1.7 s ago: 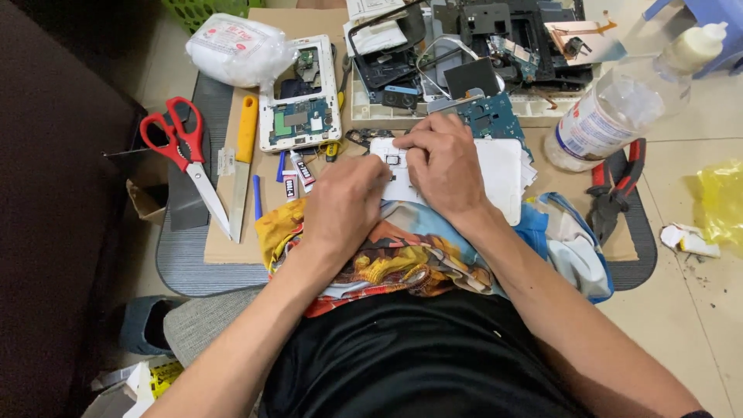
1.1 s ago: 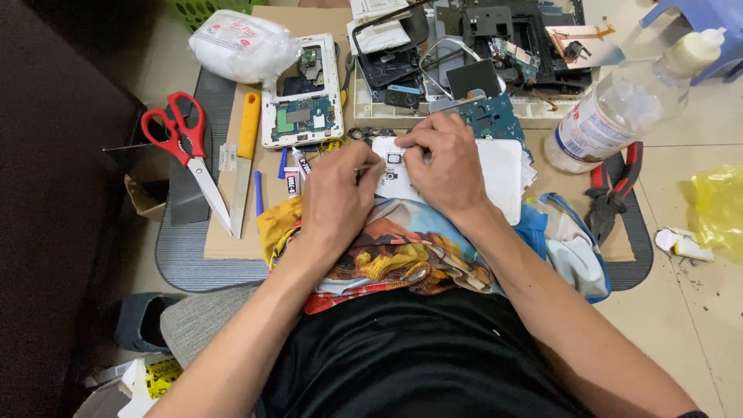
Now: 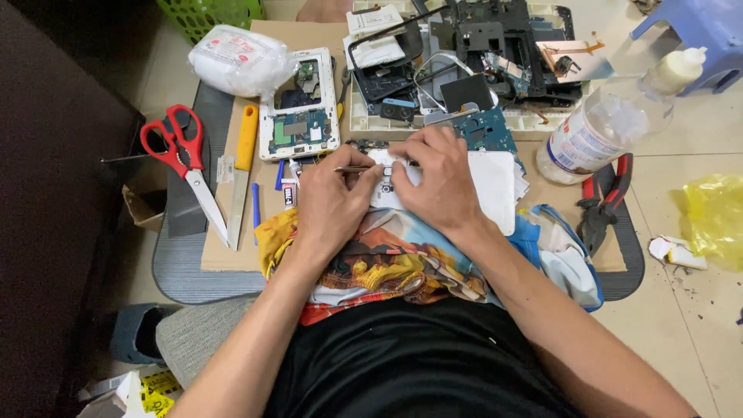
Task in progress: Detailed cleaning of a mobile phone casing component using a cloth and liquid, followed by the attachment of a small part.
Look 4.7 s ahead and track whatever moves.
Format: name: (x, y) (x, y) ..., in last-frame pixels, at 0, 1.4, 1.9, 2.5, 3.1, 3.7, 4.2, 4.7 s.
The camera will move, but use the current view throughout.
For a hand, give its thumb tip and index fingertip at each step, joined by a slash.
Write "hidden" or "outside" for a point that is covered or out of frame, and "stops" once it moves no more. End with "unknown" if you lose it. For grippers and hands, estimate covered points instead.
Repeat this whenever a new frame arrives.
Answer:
right hand: (398, 162)/(390, 154) (384, 165)/(388, 161) (387, 168)/(392, 165) (374, 178)/(392, 149) (371, 182)/(390, 153) stops

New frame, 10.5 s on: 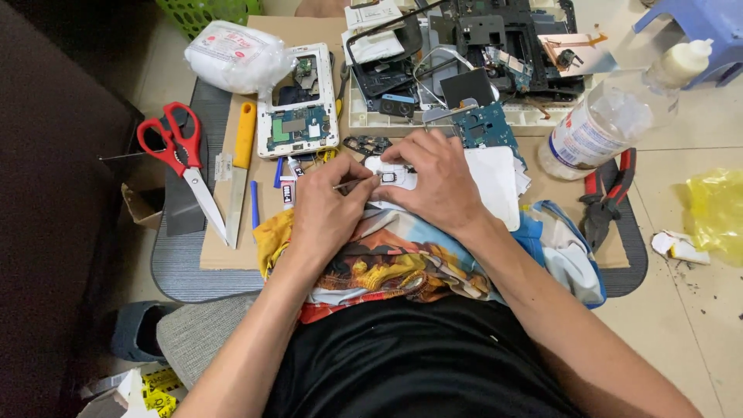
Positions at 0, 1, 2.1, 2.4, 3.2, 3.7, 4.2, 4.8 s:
metal tweezers: (353, 182) (359, 171) (363, 173) (360, 170) (362, 169) (359, 167) (344, 159) (314, 145)
left hand: (377, 183)/(372, 179) (381, 178)/(377, 172) (384, 178)/(382, 174) (378, 176)/(377, 172) (381, 174)/(379, 169) (379, 175)/(374, 169) (370, 167)/(362, 162) (341, 142)/(336, 142)
right hand: (366, 191)/(383, 160) (370, 190)/(382, 165) (417, 153)/(387, 151) (418, 148)/(389, 149) (416, 148)/(389, 148) (414, 147)/(389, 149) (411, 154)/(391, 146) (388, 197)/(399, 162)

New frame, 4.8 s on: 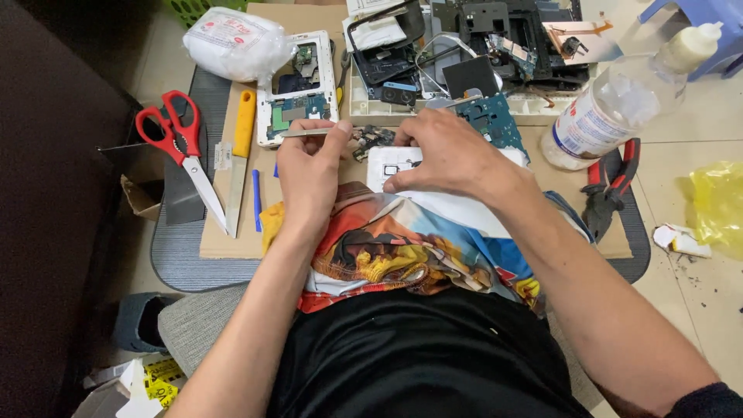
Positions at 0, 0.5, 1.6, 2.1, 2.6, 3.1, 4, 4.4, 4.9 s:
white tablet back cover: (445, 189) (455, 162) (400, 178) (402, 178) (399, 179) (402, 179) (396, 178) (391, 179) (371, 194)
metal tweezers: (316, 132) (337, 139) (354, 134) (361, 138) (358, 142) (362, 141) (367, 145) (372, 158) (385, 147)
small black strip part: hidden (463, 125) (410, 166) (407, 168) hidden hidden hidden hidden hidden
left hand: (343, 129)/(338, 130) (357, 142)/(347, 140) (376, 135)/(369, 132) (382, 135)/(375, 134) (380, 139)/(371, 137) (382, 140)/(373, 137) (390, 143)/(381, 139) (389, 143)/(387, 135) (391, 157)/(385, 127)
right hand: (391, 186)/(402, 151) (451, 99)/(449, 116) (424, 150)/(430, 131) (410, 179)/(407, 150) (423, 145)/(432, 146) (459, 138)/(449, 126) (423, 133)/(422, 138) (416, 140)/(407, 129) (401, 139)/(389, 132)

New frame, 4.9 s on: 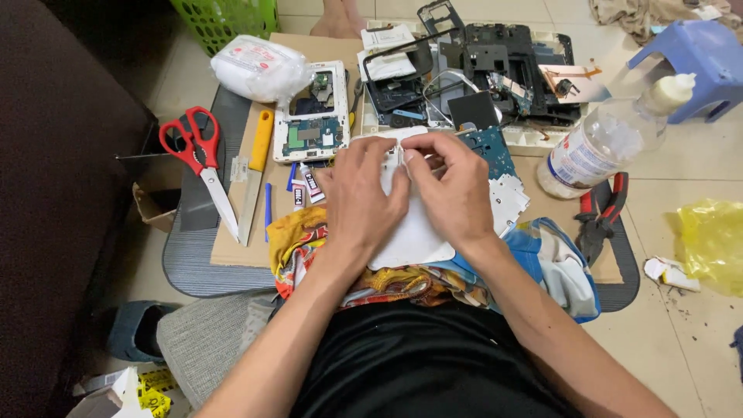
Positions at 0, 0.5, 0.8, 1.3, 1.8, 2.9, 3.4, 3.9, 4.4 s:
metal tweezers: (401, 160) (378, 160) (363, 159) stops
small open cardboard box: (153, 194) (153, 194) (153, 194) (153, 191) (177, 197) (161, 194) stops
small black strip part: hidden (314, 166) (270, 174) (262, 165) (274, 156) (310, 142) hidden hidden hidden
left hand: (399, 171)/(395, 142) (180, 141)/(180, 137) (131, 194)/(142, 195) (208, 203)/(187, 197) (208, 199)/(194, 202) (303, 165)/(307, 142) (184, 137)/(188, 143) (118, 159)/(129, 143) (201, 123)/(211, 121)
right hand: (410, 155)/(399, 147) (326, 174)/(314, 168) (279, 183)/(271, 180) (269, 170)/(259, 167) (282, 161)/(271, 155) (318, 145)/(313, 133) (314, 148)/(310, 131) (318, 149)/(313, 135) (390, 128)/(380, 115)

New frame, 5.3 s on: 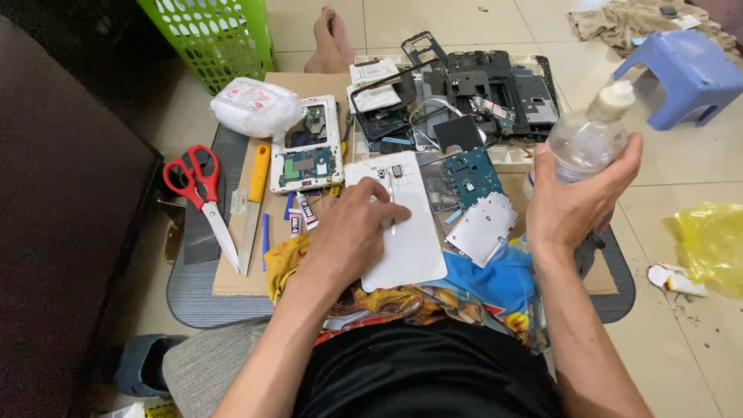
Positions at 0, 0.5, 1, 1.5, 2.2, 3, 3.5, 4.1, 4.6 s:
metal tweezers: (391, 206) (407, 223) (309, 198) (311, 209) (314, 220) (351, 196) (356, 193) (363, 200) (364, 207)
clear plastic bottle with nozzle cap: (583, 145) (518, 145) (470, 168) (456, 176) (456, 179) (459, 184) (463, 185) stops
left hand: (381, 221)/(407, 217) (405, 221)/(405, 214) (319, 185)/(321, 177) (330, 199)/(332, 191) (332, 217)/(330, 201) (355, 186)/(353, 178) (368, 184)/(364, 175) (373, 191)/(370, 182) (379, 202)/(377, 189)
right hand: (544, 150)/(633, 135) (487, 155)/(559, 104) (452, 184)/(479, 128) (450, 194)/(461, 136) (453, 199)/(454, 140) (458, 202)/(445, 150) (461, 203)/(448, 151) stops

